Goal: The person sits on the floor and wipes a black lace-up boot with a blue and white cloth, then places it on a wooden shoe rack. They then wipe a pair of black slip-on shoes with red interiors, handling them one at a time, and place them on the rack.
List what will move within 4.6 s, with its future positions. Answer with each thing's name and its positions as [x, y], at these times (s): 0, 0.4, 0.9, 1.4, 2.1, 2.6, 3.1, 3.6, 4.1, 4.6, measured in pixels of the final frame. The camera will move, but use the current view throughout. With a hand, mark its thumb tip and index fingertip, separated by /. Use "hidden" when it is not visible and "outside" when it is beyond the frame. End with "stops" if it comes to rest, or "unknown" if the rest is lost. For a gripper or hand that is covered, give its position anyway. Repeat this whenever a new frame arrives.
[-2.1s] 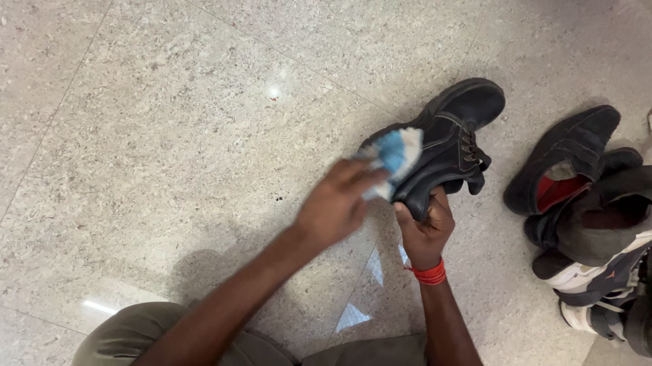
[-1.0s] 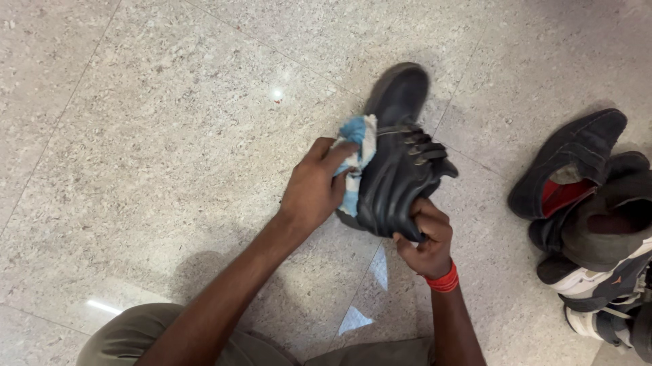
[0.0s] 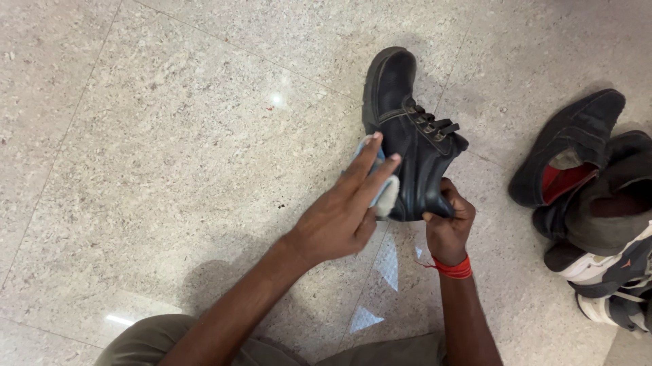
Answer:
black lace-up boot: [407, 140] [394, 143] [394, 141] [386, 149] [381, 149] [384, 137] [388, 135] [389, 152] [390, 129] [382, 153]
blue and white cloth: [381, 183] [344, 164] [360, 194] [351, 156] [353, 159] [369, 208] [376, 215] [367, 187] [398, 227] [340, 162]
left hand: [367, 203]/[389, 162] [347, 171]/[325, 128] [350, 211]/[361, 189] [340, 171]/[349, 136] [340, 176]/[347, 142] [363, 219]/[374, 187] [369, 232]/[383, 210] [360, 196]/[371, 172] [387, 238]/[406, 222] [338, 170]/[329, 146]
right hand: [422, 215]/[438, 220] [399, 221]/[422, 227] [404, 213]/[427, 222] [388, 230]/[414, 233] [384, 232]/[395, 233] [380, 227]/[388, 225] [384, 227]/[385, 206] [384, 252]/[382, 238] [409, 212]/[418, 192] [389, 220]/[420, 211]

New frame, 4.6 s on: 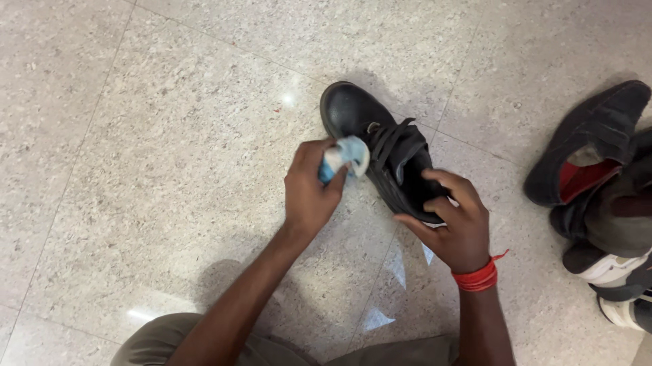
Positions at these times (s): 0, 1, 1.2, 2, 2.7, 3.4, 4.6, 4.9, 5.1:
black lace-up boot: [387, 150] [383, 170] [383, 170] [379, 172] [380, 170] [387, 168] [399, 161] [389, 171] [388, 174]
blue and white cloth: [345, 160] [354, 155] [331, 136] [346, 151] [326, 138] [320, 130] [361, 167] [312, 132] [311, 134]
left hand: [343, 168]/[334, 145] [351, 177]/[363, 151] [323, 152]/[337, 124] [316, 177]/[363, 146] [313, 164]/[341, 138] [307, 147]/[331, 119] [354, 172]/[356, 146] [308, 129]/[299, 98] [302, 127]/[299, 99]
right hand: [395, 217]/[426, 209] [416, 208]/[432, 207] [416, 208]/[433, 209] [411, 221]/[425, 208] [413, 212]/[427, 202] [420, 208]/[431, 198] [434, 197]/[437, 201] [426, 208]/[432, 202] [427, 207]/[433, 203]

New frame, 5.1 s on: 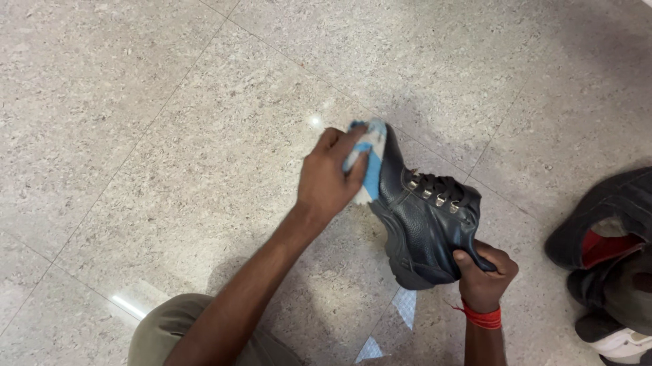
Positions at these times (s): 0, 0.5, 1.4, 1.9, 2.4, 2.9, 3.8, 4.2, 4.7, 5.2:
black lace-up boot: [424, 211] [424, 200] [422, 181] [415, 192] [413, 182] [413, 176] [419, 177] [416, 197] [452, 188] [431, 195]
blue and white cloth: [368, 160] [370, 153] [424, 227] [411, 203] [417, 208] [427, 221] [436, 232] [395, 195] [425, 235] [395, 180]
left hand: [362, 152]/[363, 128] [364, 147]/[363, 126] [414, 229]/[422, 207] [416, 201]/[416, 171] [410, 219]/[419, 193] [429, 233]/[434, 208] [427, 252]/[441, 229] [393, 194]/[395, 170] [419, 249]/[427, 220] [389, 181]/[391, 158]
right hand: [459, 249]/[464, 247] [456, 243]/[460, 243] [448, 239]/[453, 238] [430, 246]/[442, 239] [433, 245]/[441, 241] [432, 244]/[441, 236] [442, 239]/[442, 245] [430, 241]/[438, 237] [464, 236]/[459, 247] [455, 240]/[449, 260]

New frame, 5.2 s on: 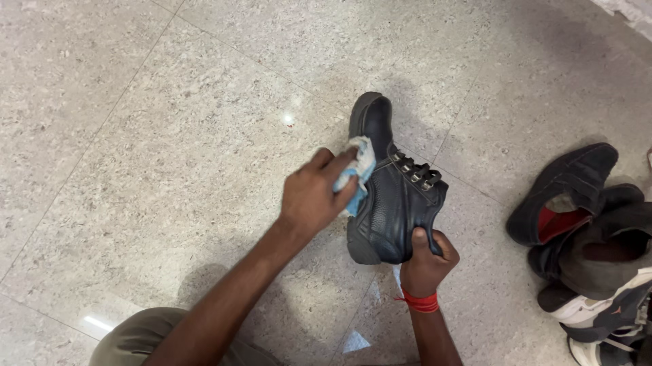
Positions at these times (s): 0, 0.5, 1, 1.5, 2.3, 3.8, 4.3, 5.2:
black lace-up boot: [394, 185] [425, 167] [420, 174] [431, 180] [426, 183] [423, 174] [425, 180] [411, 174]
blue and white cloth: [357, 173] [383, 198] [383, 183] [378, 216] [383, 181] [404, 202] [415, 177] [375, 218]
left hand: [351, 174]/[351, 151] [375, 208]/[381, 181] [374, 194]/[376, 162] [369, 222]/[373, 196] [370, 192]/[378, 165] [379, 211]/[396, 188] [398, 176]/[414, 152] [372, 244]/[370, 211]
right hand: [419, 227]/[415, 247] [429, 221]/[423, 231] [395, 239]/[405, 220] [388, 238]/[400, 229] [371, 232]/[387, 212] [361, 226]/[379, 207] [358, 223]/[378, 208] [360, 219]/[371, 205]

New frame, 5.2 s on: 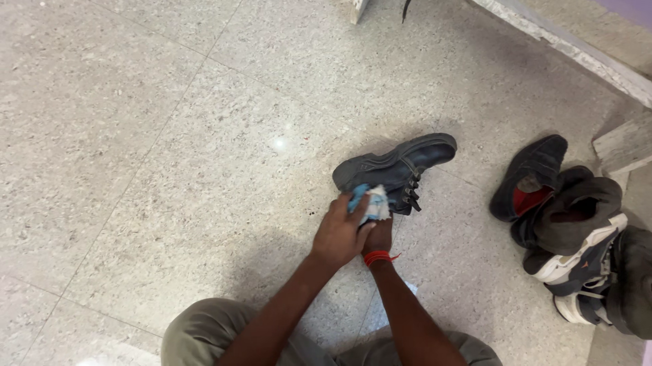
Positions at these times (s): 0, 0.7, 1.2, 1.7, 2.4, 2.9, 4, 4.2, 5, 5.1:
black lace-up boot: [394, 171] [394, 171] [402, 168] [407, 162] [410, 163] [423, 156] [445, 64] outside outside outside
blue and white cloth: [370, 202] [378, 216] [354, 167] [408, 193] [377, 184] [408, 181] [451, 112] [471, 54] outside outside
left hand: [371, 225]/[365, 197] [375, 232]/[384, 217] [344, 175]/[352, 148] [395, 214]/[410, 190] [392, 194]/[371, 169] [402, 193]/[405, 166] [423, 125]/[425, 106] [457, 56]/[460, 31] outside outside
right hand: [356, 216]/[365, 203] [354, 217]/[364, 203] [363, 210]/[373, 191] [384, 201]/[391, 188] [385, 216]/[397, 204] [388, 221]/[426, 198] [449, 144]/[457, 128] [455, 92]/[463, 69] [462, 1]/outside [462, 2]/outside

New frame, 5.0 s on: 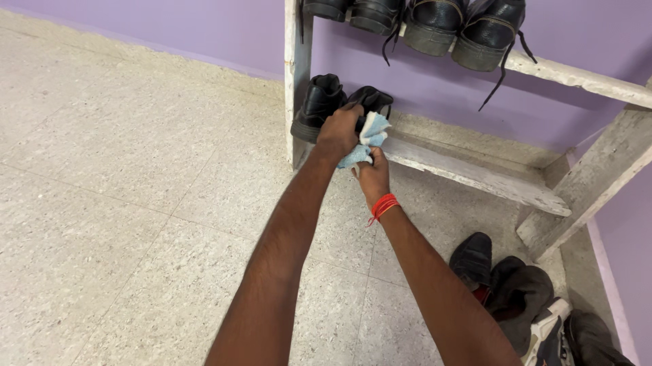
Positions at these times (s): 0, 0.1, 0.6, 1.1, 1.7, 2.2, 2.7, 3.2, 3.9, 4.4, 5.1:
black lace-up boot: [369, 110] [369, 110] [363, 123] [357, 119] [357, 119] [357, 119] [357, 119] [357, 119] [357, 119] [357, 119] hidden
blue and white cloth: [368, 138] [369, 138] [370, 151] [367, 163] [395, 210] [453, 280] [460, 309] [485, 311] [455, 282] [441, 294] [369, 279]
black slip-on shoe with red interior: [472, 264] [472, 264] [472, 264] [472, 264] [472, 264] [472, 264] [472, 264] [468, 246] [347, 233] [339, 249] [326, 241]
black slip-on shoe with red interior: [503, 277] [503, 277] [503, 277] [503, 277] [503, 277] [503, 277] [503, 277] [488, 255] [378, 247] [372, 268] [360, 245]
grey-brown ankle boot: [522, 303] [522, 303] [522, 303] [522, 303] [522, 303] [522, 303] [522, 303] [533, 264] [484, 250] [467, 268] [467, 268]
left hand: [354, 132]/[359, 116] [356, 130]/[362, 112] [340, 162]/[336, 132] [334, 190]/[328, 137] [380, 238]/[386, 182] [431, 308]/[451, 259] [422, 298]/[439, 272] [459, 303]/[463, 290] [357, 292]/[357, 273] [363, 335]/[354, 294] [354, 334]/[351, 291]
right hand: [359, 158]/[357, 149] [358, 159]/[357, 148] [362, 166]/[361, 159] [371, 168]/[370, 163] [396, 227]/[393, 212] [452, 297]/[453, 280] [481, 329]/[471, 314] [506, 329]/[504, 312] [476, 298]/[471, 282] [443, 303]/[452, 306] [378, 289]/[380, 289]

